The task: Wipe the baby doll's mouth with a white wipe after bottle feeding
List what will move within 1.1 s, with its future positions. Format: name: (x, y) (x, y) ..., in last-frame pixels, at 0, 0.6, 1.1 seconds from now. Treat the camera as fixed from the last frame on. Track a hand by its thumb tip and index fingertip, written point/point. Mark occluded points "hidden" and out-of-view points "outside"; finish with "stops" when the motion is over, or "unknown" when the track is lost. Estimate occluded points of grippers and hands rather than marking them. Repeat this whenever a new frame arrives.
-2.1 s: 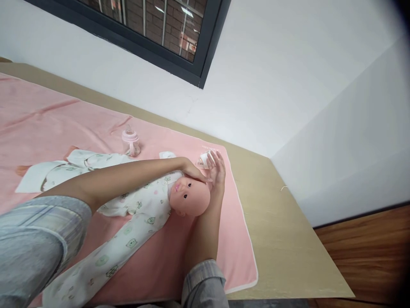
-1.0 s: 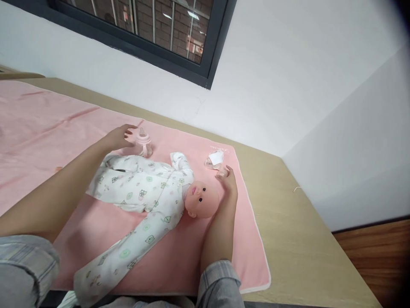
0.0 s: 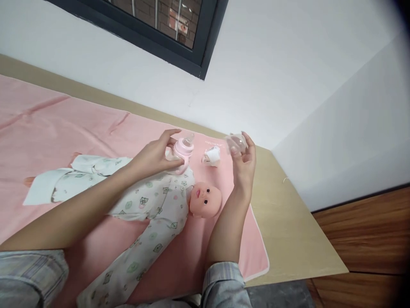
pink baby bottle: (181, 153) (172, 154) (208, 150)
clear plastic bottle cap: (236, 143) (180, 139) (223, 139)
right hand: (232, 148)/(242, 133) (171, 158)/(190, 124) (212, 148)/(235, 129)

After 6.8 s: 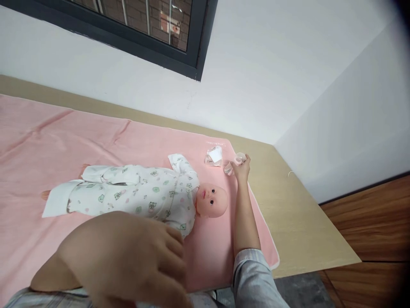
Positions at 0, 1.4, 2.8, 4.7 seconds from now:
pink baby bottle: (231, 167) (182, 154) (132, 151) (132, 152)
clear plastic bottle cap: (240, 159) (237, 153) (228, 172) (229, 174)
left hand: outside (181, 160)/(188, 138) (131, 156)/(120, 132) (226, 171)/(224, 184)
right hand: (232, 162)/(246, 154) (224, 155)/(237, 142) (225, 167)/(232, 163) (184, 166)/(190, 163)

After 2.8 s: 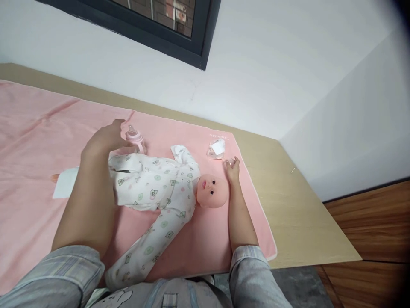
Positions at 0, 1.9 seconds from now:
left hand: (133, 145)/(123, 121) (227, 162)/(224, 176)
right hand: (227, 160)/(235, 156) (186, 157)/(191, 154)

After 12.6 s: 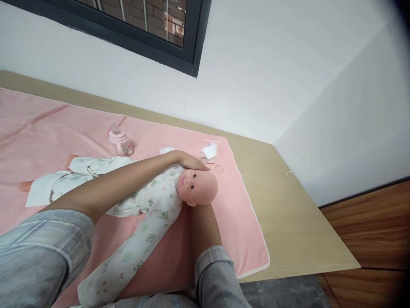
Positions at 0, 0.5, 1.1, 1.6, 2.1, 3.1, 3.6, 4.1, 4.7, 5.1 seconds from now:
white wipe: (209, 151) (209, 151) (209, 151) (209, 151) (207, 148) (182, 184) (186, 187) (185, 183) (188, 182) (190, 181)

